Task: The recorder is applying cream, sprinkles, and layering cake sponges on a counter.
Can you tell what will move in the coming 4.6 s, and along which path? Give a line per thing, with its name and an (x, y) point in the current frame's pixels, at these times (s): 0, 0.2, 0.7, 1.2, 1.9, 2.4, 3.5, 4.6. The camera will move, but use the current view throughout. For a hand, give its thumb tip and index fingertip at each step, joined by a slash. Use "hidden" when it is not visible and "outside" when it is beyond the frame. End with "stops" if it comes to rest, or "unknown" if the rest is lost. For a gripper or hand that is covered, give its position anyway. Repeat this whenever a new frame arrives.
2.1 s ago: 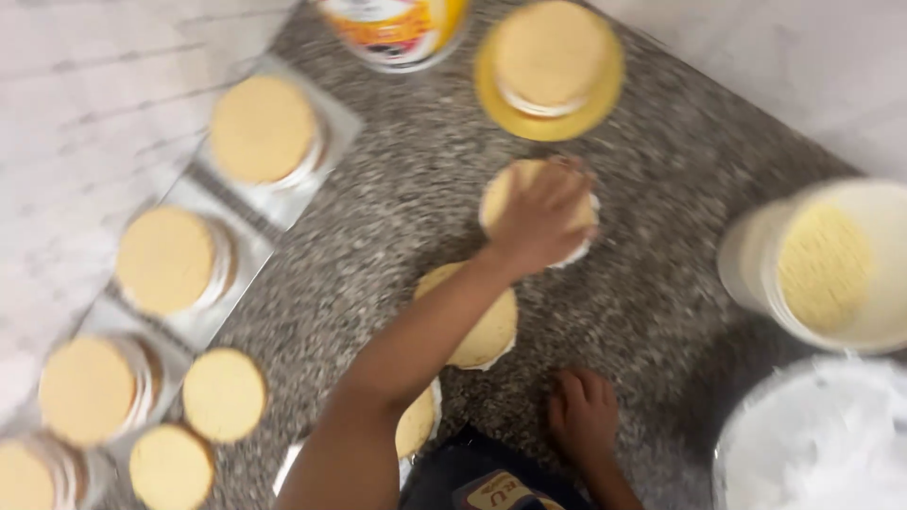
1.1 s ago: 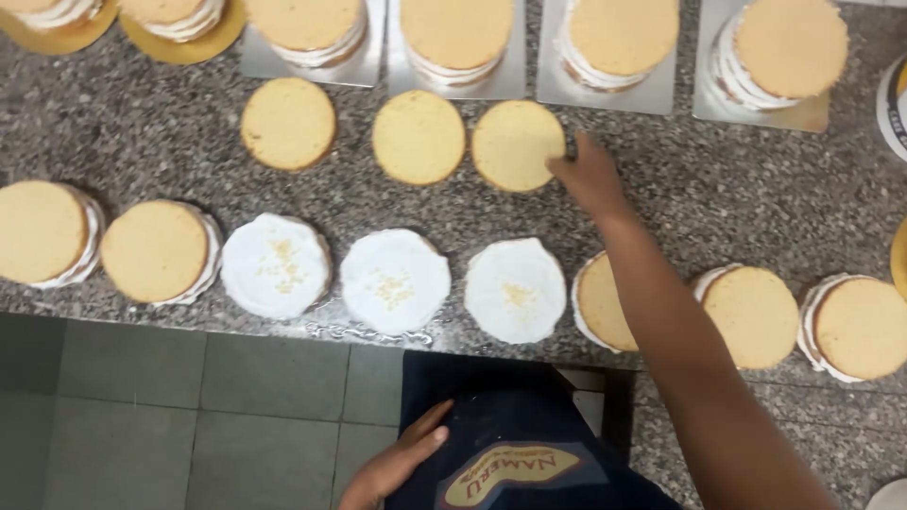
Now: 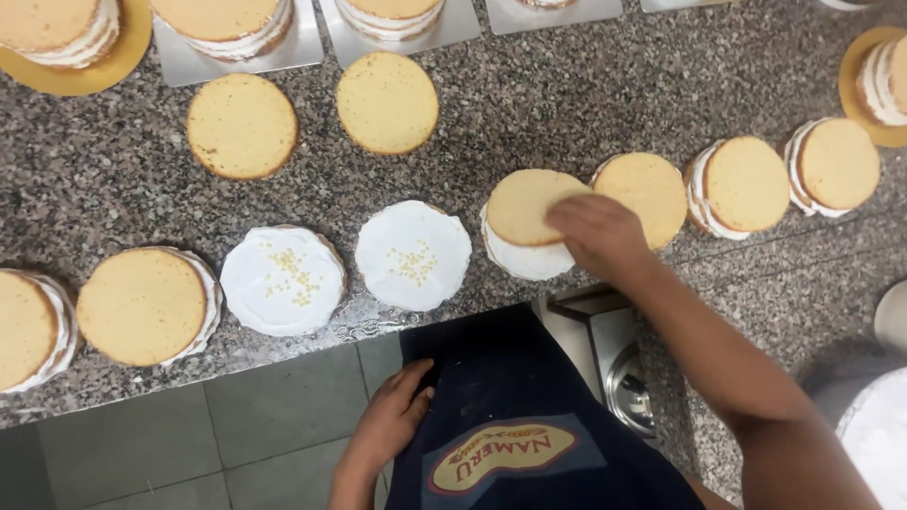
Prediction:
round yellow sponge layer: (539, 207) (539, 220) (556, 218) stops
left hand: (429, 391)/(428, 360) (438, 387)/(438, 356) (571, 278)/(565, 246) (608, 248)/(588, 206) (602, 252)/(595, 219) (606, 246)/(589, 209) (149, 375)/(75, 356) (234, 352)/(186, 334)
right hand: (567, 222)/(549, 217) (564, 250)/(550, 240) (594, 274)/(571, 249) (730, 293)/(740, 278) (722, 295)/(727, 279) (726, 298)/(732, 282) (522, 196)/(529, 157) (397, 98)/(396, 76)

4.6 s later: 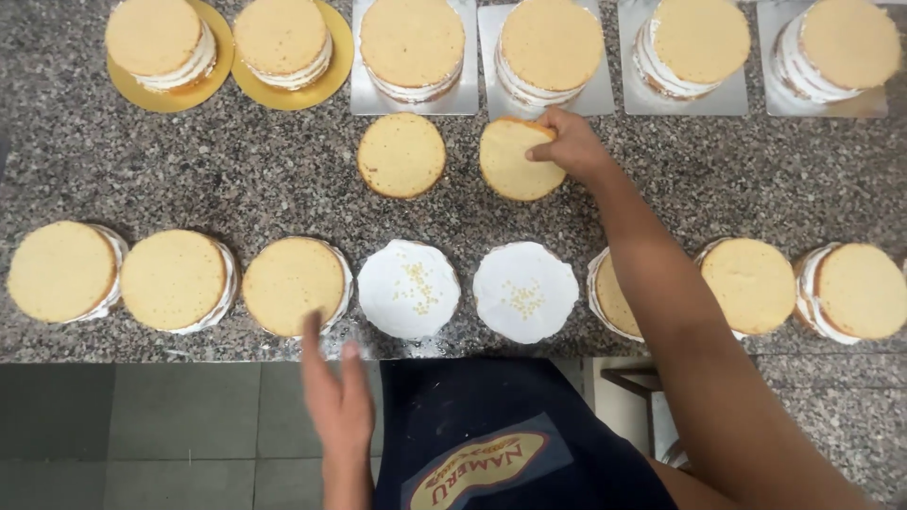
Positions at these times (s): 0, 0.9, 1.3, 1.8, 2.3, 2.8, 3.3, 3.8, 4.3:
round yellow sponge layer: (522, 159) (538, 260) (537, 275) (537, 284) stops
left hand: (353, 341)/(314, 312) (503, 262)/(528, 252) (488, 289)/(531, 268) (562, 293)/(556, 248) (568, 303)/(562, 259) (571, 303)/(557, 257) (572, 306)/(553, 265) (569, 310)/(566, 272) (317, 329)/(277, 289)
right hand: (527, 155)/(532, 136) (573, 278)/(563, 266) (562, 308)/(553, 289) (585, 365)/(577, 342) (587, 394)/(575, 380) (591, 399)/(581, 380) (593, 401)/(583, 389) (595, 401)/(582, 389) (536, 279)/(553, 246)

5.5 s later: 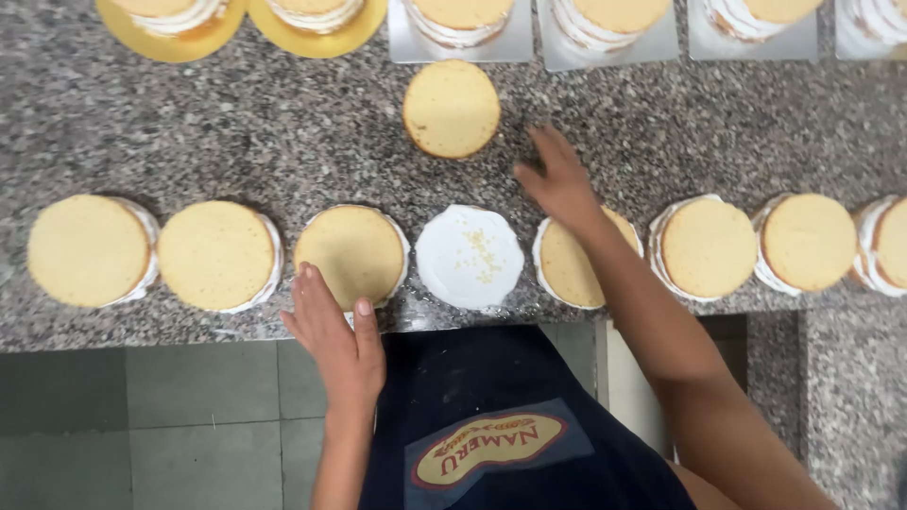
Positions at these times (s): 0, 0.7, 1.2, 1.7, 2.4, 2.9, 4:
round yellow sponge layer: (452, 109) (429, 104) (448, 170) (461, 232) (449, 234) stops
left hand: (363, 302)/(312, 269) (334, 275)/(286, 246) (421, 187)/(426, 158) (447, 262)/(466, 242) (488, 258)/(488, 207) (498, 253)/(489, 203) (496, 255)/(485, 209)
right hand: (515, 170)/(534, 127) (436, 103)/(436, 79) (477, 168)/(472, 151) (512, 244)/(496, 224) (598, 274)/(607, 255) (602, 270)/(611, 253) (601, 266)/(606, 250)

